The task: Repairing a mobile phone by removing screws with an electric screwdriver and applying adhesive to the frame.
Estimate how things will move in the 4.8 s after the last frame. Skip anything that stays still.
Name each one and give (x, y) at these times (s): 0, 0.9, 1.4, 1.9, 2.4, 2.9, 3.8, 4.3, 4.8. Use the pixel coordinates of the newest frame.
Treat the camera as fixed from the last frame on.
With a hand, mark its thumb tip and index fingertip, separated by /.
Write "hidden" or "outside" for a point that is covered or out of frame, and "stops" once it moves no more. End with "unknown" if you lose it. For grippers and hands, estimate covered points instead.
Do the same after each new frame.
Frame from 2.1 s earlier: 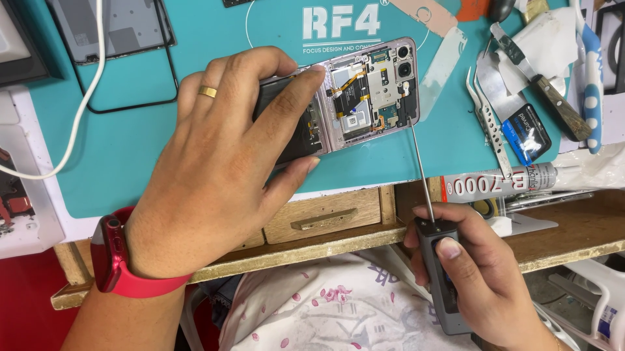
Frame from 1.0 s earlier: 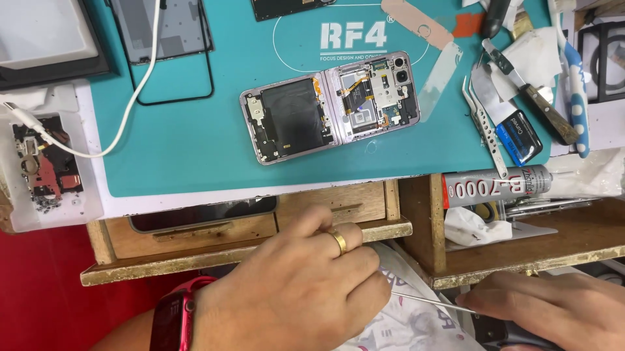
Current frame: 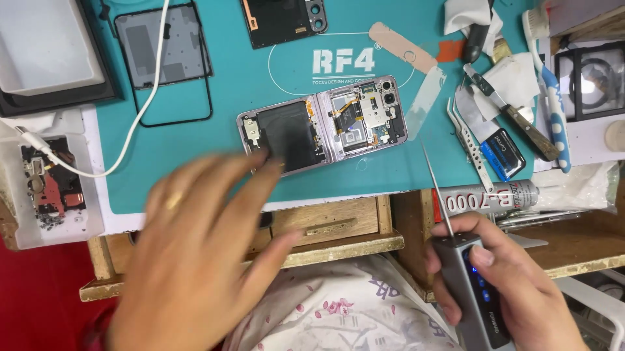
grey electric screwdriver: (474, 291) (473, 314) (472, 277) (467, 278) (462, 274) (460, 272) (458, 266) (458, 262) (457, 256)
left hand: (302, 235)/(275, 168) (355, 197)/(356, 210) (351, 205)/(333, 113) (327, 168)/(318, 92) (329, 164)/(324, 93) (328, 165)/(325, 98) (326, 162)/(327, 100) stops
right hand: (474, 251)/(437, 236) (462, 302)/(423, 291) (462, 238)/(431, 228) (457, 235)/(430, 227) (451, 238)/(431, 222) (449, 237)/(430, 217) (449, 230)/(434, 211) (450, 224)/(432, 207) (449, 219)/(431, 201)

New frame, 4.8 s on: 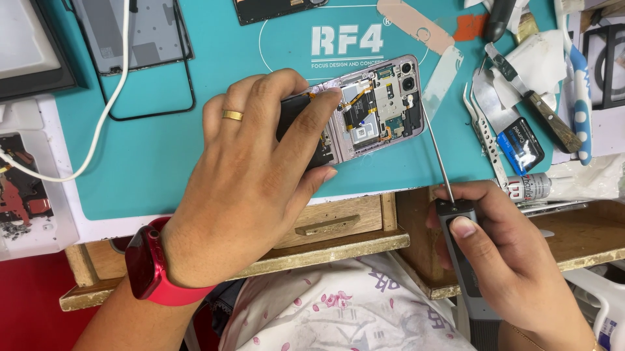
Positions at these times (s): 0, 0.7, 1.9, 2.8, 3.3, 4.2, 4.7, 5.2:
opened lilac flip phone: (337, 116) (337, 116) (336, 117) (338, 117) (334, 122) (328, 128) stops
grey electric screwdriver: (469, 259) (469, 256) (480, 245) (508, 214) (574, 217) (551, 332) (589, 117) (559, 107)
left hand: (326, 162)/(331, 97) (326, 162)/(331, 97) (326, 160)/(333, 99) (321, 162)/(335, 102) (330, 170)/(324, 94) (367, 304)/(353, 319) (126, 291)/(121, 307) (217, 266)/(198, 236)
right hand: (461, 220)/(441, 199) (460, 214)/(440, 196) (468, 207)/(462, 182) (482, 184)/(485, 155) (544, 190)/(532, 157) outside/(483, 304) (566, 135)/(566, 76) (539, 122)/(524, 76)

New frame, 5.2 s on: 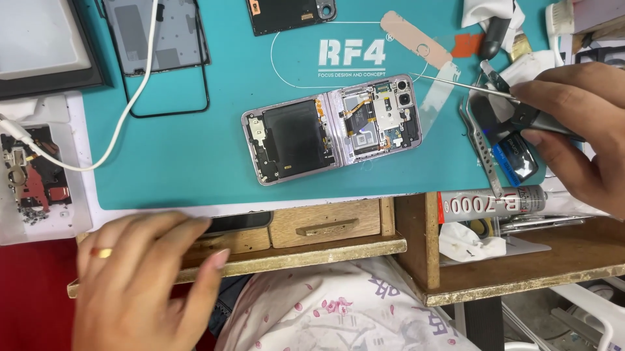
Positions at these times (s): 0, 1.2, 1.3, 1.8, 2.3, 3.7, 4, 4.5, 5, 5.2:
grey electric screwdriver: (552, 115) (535, 108) (534, 108) (529, 108) (529, 107) (482, 289) (475, 287) (471, 284) (467, 281) (465, 280)
left hand: (219, 253)/(203, 224) (309, 205)/(312, 166) (308, 206)/(311, 166) (308, 206)/(311, 166) (306, 205)/(311, 165) (123, 206)/(124, 243) (108, 175)/(76, 144) (214, 156)/(199, 143) (305, 177)/(270, 113) (305, 177)/(270, 113)
right hand: (533, 129)/(519, 85) (516, 119)/(502, 82) (515, 120)/(502, 82) (508, 120)/(495, 82) (512, 124)/(497, 79) (475, 240)/(441, 227) (475, 237)/(439, 222) (472, 237)/(444, 216) (469, 236)/(443, 212) (466, 235)/(441, 211)

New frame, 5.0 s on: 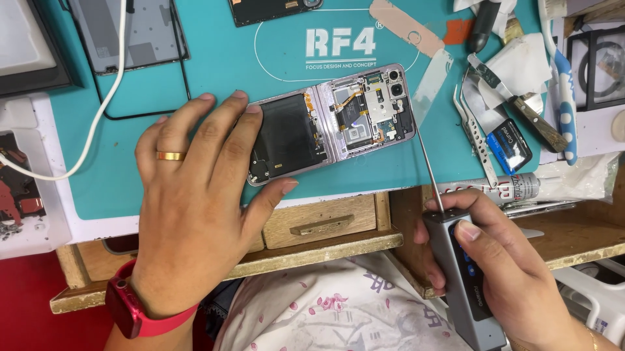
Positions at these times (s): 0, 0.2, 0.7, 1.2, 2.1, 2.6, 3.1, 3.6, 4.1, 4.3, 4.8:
grey electric screwdriver: (463, 276) (461, 275) (458, 264) (452, 258) (450, 250) (449, 245) (451, 244) (455, 252) (472, 318) (484, 332) (586, 350)
left hand: (296, 178)/(255, 113) (296, 178)/(255, 113) (295, 178)/(254, 114) (294, 176)/(253, 113) (294, 177)/(253, 113) (292, 176)/(251, 113) (294, 177)/(250, 113) (290, 177)/(249, 113) (325, 255)/(322, 267) (334, 274)/(322, 296) (299, 319)/(242, 326)
right hand: (464, 230)/(437, 207) (461, 230)/(435, 206) (459, 214)/(431, 199) (456, 213)/(431, 195) (456, 208)/(434, 191) (457, 203)/(435, 186) (461, 199)/(436, 181) (474, 205)/(440, 188) (454, 326)/(427, 290) (461, 338)/(432, 302) outside/(529, 292)

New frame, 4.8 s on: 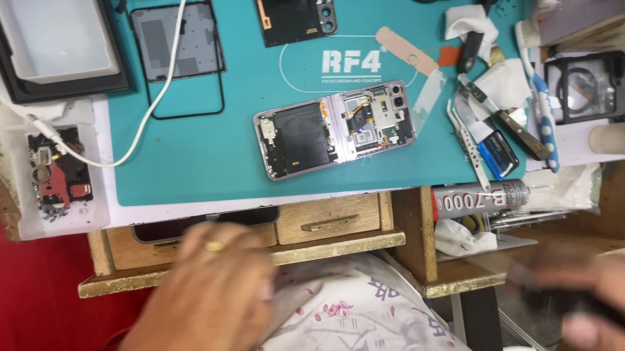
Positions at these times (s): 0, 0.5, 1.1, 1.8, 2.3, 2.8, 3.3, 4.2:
opened lilac flip phone: (334, 130) (334, 130) (334, 130) (331, 125) (314, 132) stops
grey electric screwdriver: (561, 297) (610, 116) (583, 93) (533, 68) stops
wooden-handled knife: (503, 118) (503, 118) (503, 118) (511, 68) (473, 79) (435, 89) (398, 100) (380, 98)
small black screwdriver: (471, 50) (471, 50) (471, 50) (485, 34) (469, 88) (463, 68) stops
left hand: (309, 301)/(255, 307) (133, 296)/(129, 272) (250, 275)/(253, 247) (327, 161)/(336, 94) (306, 165)/(309, 97) (306, 174)/(311, 100) (308, 174)/(310, 103) (305, 169)/(305, 95)
right hand: (575, 325)/(520, 276) (557, 108)/(605, 54) (513, 104)/(523, 84) (545, 88)/(519, 57) (534, 104)/(515, 69) (462, 134)/(451, 127) (449, 109)/(399, 97) (447, 110)/(387, 95)

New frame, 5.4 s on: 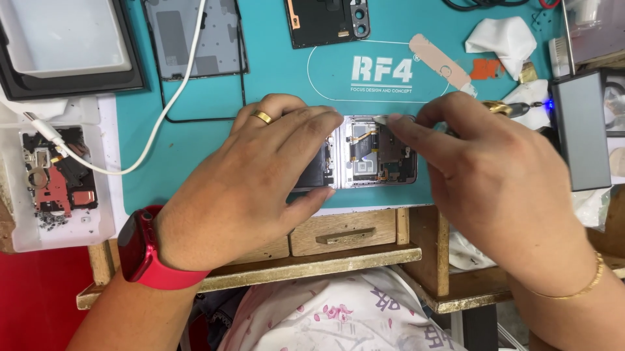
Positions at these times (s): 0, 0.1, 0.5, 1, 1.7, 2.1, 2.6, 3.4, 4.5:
wooden-handled knife: (389, 122) (399, 120) (381, 121) (367, 121) (362, 121) (411, 111) (476, 98) (423, 121) (404, 119)
left hand: (331, 195)/(338, 121) (329, 196)/(336, 121) (329, 197)/(337, 121) (329, 197)/(337, 121) (328, 197)/(335, 121) (332, 195)/(336, 121) (368, 115)/(376, 109) (372, 200)/(361, 114) (354, 196)/(354, 119)
right hand: (449, 143)/(398, 122) (465, 137)/(414, 120) (440, 138)/(390, 121) (436, 145)/(379, 124) (433, 147)/(372, 122) (506, 109)/(447, 95) (518, 110)/(484, 95) (491, 129)/(436, 119) (467, 121)/(414, 116)

